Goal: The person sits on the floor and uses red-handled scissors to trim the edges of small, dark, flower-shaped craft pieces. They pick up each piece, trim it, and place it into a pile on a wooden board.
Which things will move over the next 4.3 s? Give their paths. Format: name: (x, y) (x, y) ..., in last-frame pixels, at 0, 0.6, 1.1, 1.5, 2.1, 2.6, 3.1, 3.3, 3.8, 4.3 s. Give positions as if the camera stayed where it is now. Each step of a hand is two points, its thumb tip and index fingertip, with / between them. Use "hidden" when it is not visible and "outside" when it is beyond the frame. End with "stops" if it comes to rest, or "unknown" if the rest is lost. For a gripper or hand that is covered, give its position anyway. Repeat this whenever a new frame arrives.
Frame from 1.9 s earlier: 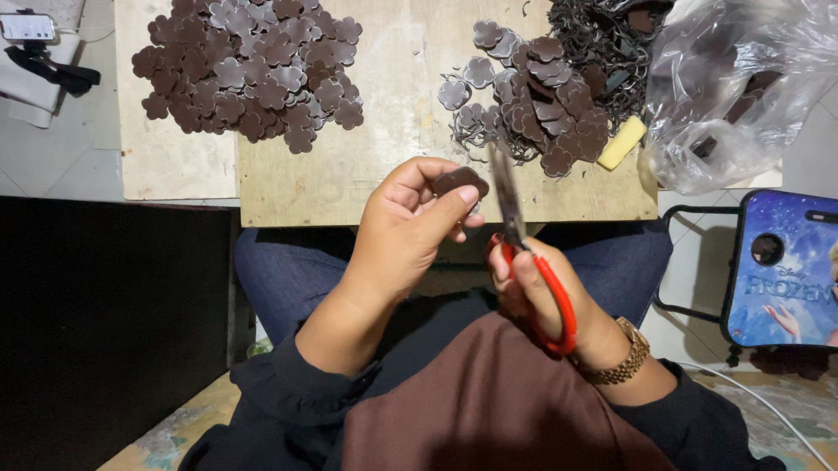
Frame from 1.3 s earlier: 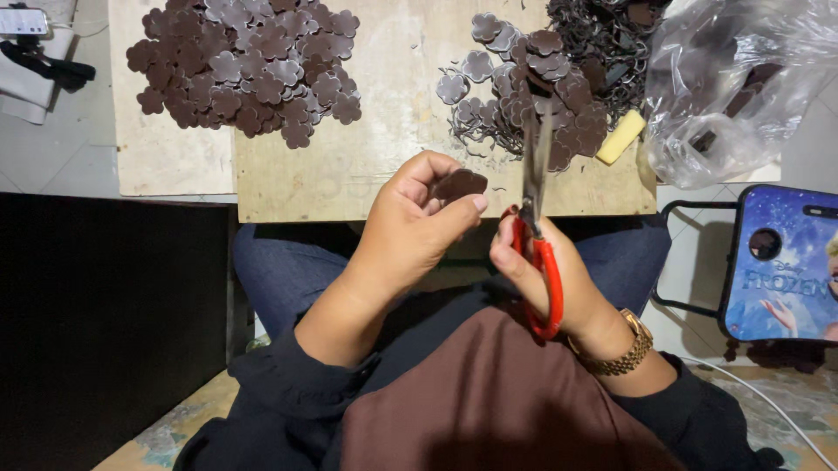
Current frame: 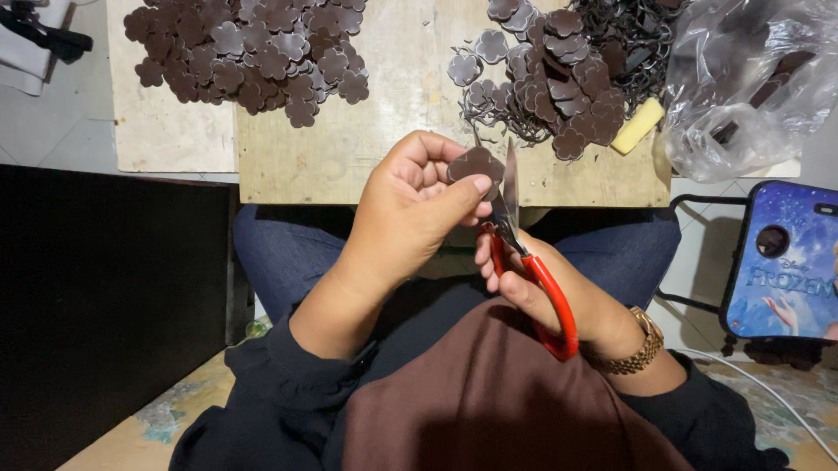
dark brown flower-shaped piece: (477, 173) (478, 175) (476, 176) (472, 177) (474, 180) (488, 197) (493, 192) stops
left hand: (478, 182)/(469, 158) (484, 183)/(470, 166) (481, 182)/(468, 167) (479, 184)/(465, 166) (481, 186)/(468, 175) (491, 210)/(482, 202) (491, 194)/(486, 192) (499, 200)/(492, 195) (492, 202)/(490, 203) (497, 196)/(494, 192)
right hand: (504, 281)/(479, 260) (526, 262)/(491, 270) (522, 259)/(502, 276) (517, 265)/(494, 272) (519, 261)/(490, 269) (537, 286)/(483, 275) (542, 283)/(482, 260) (536, 264)/(485, 267) (545, 284)/(476, 254) (536, 255)/(489, 264)

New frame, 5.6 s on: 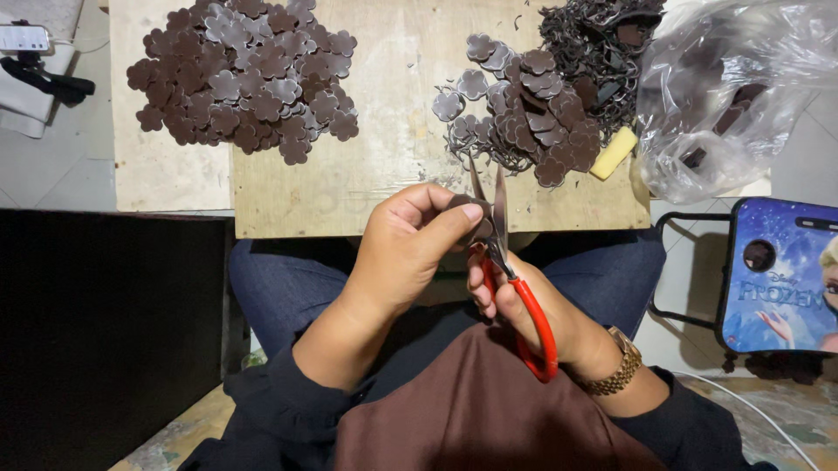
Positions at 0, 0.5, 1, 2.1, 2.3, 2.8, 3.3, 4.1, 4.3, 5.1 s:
dark brown flower-shaped piece: (471, 216) (473, 215) (452, 216) (455, 208) (454, 212) (454, 214) (455, 212) (460, 219) (466, 226) (476, 234)
left hand: (469, 212)/(469, 221) (474, 207)/(477, 212) (458, 210)/(460, 209) (460, 220)/(439, 177) (461, 226)/(441, 181) (463, 228)/(439, 188) (456, 226)/(433, 188) (459, 226)/(444, 214) (467, 239)/(459, 228) (476, 238)/(473, 234)
right hand: (507, 294)/(470, 282) (500, 279)/(479, 285) (491, 281)/(487, 294) (498, 310)/(458, 269) (501, 308)/(457, 268) (502, 287)/(483, 305) (504, 289)/(488, 303) (506, 300)/(477, 300) (509, 309)/(467, 292) (520, 297)/(482, 302)

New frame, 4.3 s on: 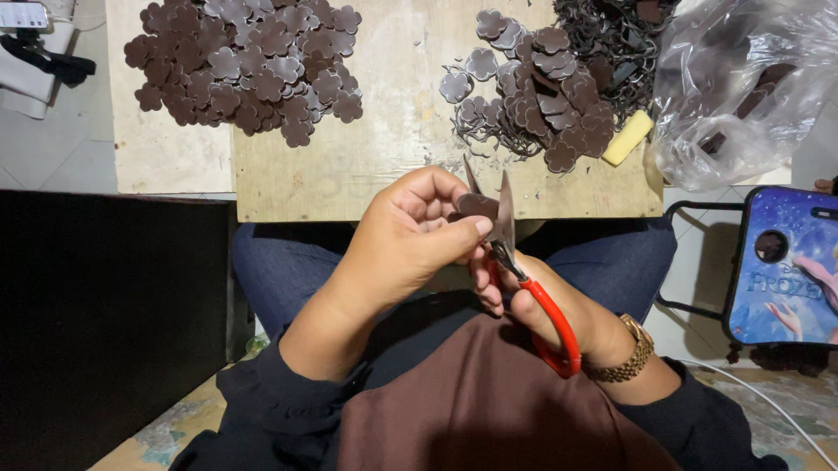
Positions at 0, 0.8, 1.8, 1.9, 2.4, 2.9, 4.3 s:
red-handled scissors: (504, 256) (510, 253) (519, 236) (520, 233) (504, 244) (506, 244) (495, 252)
dark brown flower-shaped piece: (475, 212) (486, 221) (486, 208) (473, 198) (477, 204) (474, 204) (460, 202)
left hand: (477, 226)/(468, 214) (486, 224)/(483, 220) (486, 208)/(478, 204) (474, 205)/(473, 196) (471, 201)/(468, 211) (475, 199)/(472, 207) (464, 211)/(436, 173)
right hand: (520, 299)/(475, 281) (532, 287)/(490, 291) (528, 265)/(501, 276) (532, 266)/(497, 270) (516, 277)/(476, 274) (513, 274)/(484, 278) (499, 298)/(474, 281)

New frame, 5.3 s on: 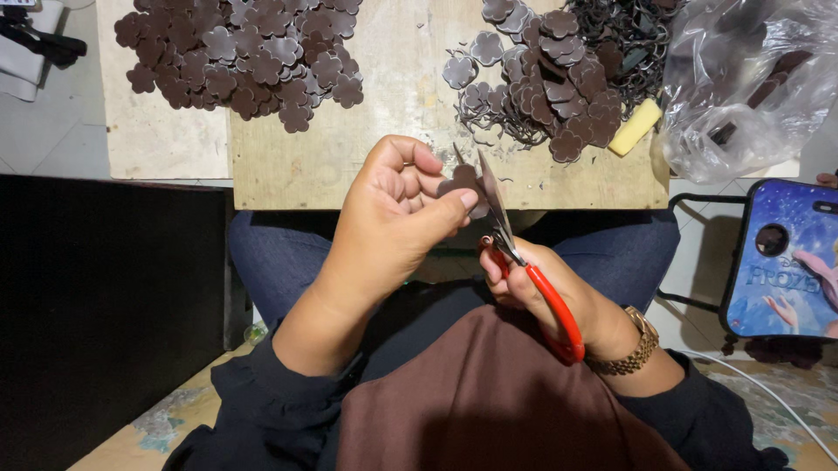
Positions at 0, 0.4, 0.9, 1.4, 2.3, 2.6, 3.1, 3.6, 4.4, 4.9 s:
red-handled scissors: (504, 243) (504, 244) (504, 243) (501, 244) (507, 245) (511, 241) (510, 236) (515, 231) (499, 235) (500, 232)
dark brown flower-shaped piece: (463, 190) (467, 197) (467, 193) (473, 200) (488, 216) (496, 211) (483, 207) (463, 192) (468, 194) (471, 191)
left hand: (464, 197)/(438, 166) (468, 204)/(437, 178) (462, 198)/(426, 170) (472, 207)/(454, 181) (483, 212)/(470, 205) (486, 211)/(475, 209) (476, 199)/(475, 190) (467, 193)/(468, 176) (475, 194)/(464, 185) (477, 188)/(466, 180)
right hand: (513, 269)/(493, 280) (523, 285)/(490, 282) (522, 280)/(494, 283) (522, 293)/(480, 282) (530, 279)/(474, 277) (519, 269)/(479, 269) (521, 266)/(494, 276) (524, 258)/(486, 260) (509, 273)/(474, 271) (508, 256)/(479, 272)

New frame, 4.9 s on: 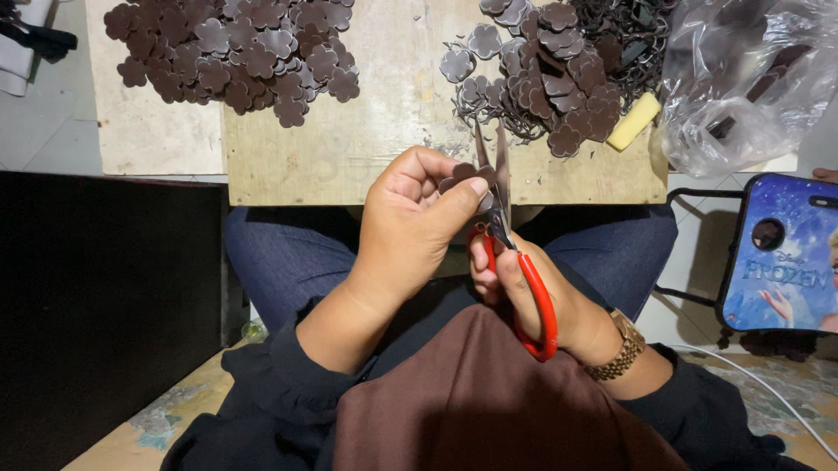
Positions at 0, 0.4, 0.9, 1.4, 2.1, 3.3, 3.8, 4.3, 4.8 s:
red-handled scissors: (499, 229) (497, 230) (494, 235) (497, 233) (494, 235) (490, 244) (489, 246) (492, 235) (511, 230)
dark brown flower-shaped piece: (469, 187) (455, 185) (452, 188) (453, 187) (449, 186) (441, 190) (436, 194) (453, 188) (484, 193)
left hand: (475, 184)/(464, 176) (465, 183)/(455, 176) (465, 193)/(455, 179) (465, 189)/(455, 175) (463, 189)/(453, 175) (445, 195)/(424, 161) (438, 193)/(417, 162) (460, 186)/(445, 175) (485, 187)/(465, 185)
right hand: (507, 253)/(478, 269) (509, 260)/(489, 275) (507, 280)/(479, 273) (505, 260)/(484, 274) (505, 265)/(486, 279) (502, 279)/(477, 270) (503, 278)/(476, 270) (513, 280)/(468, 269) (526, 269)/(481, 262)

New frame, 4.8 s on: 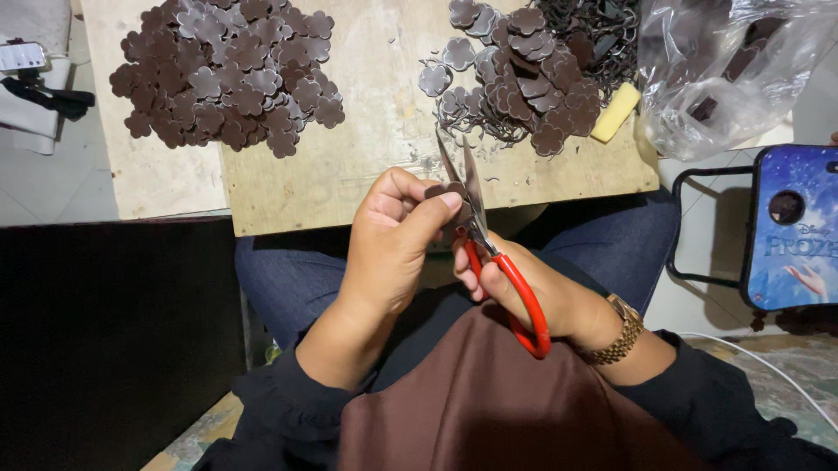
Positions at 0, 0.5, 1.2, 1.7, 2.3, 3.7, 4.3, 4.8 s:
red-handled scissors: (479, 235) (475, 233) (474, 227) (482, 220) (481, 203) (660, 199) (659, 197) (649, 207)
dark brown flower-shaped piece: (449, 203) (446, 203) (445, 194) (439, 191) (395, 187) hidden hidden hidden
left hand: (449, 197)/(430, 197) (449, 195)/(426, 198) (444, 189)/(427, 192) (440, 190)/(428, 186) (369, 188)/(386, 148) (487, 162)/(411, 102) (540, 110)/(548, 57) (497, 118)/(500, 112)
right hand: (491, 271)/(459, 268) (483, 271)/(460, 268) (477, 257)/(461, 268) (492, 241)/(474, 260) (490, 214)/(463, 245) (613, 193)/(621, 201) (613, 187)/(629, 193) (601, 197)/(621, 199)

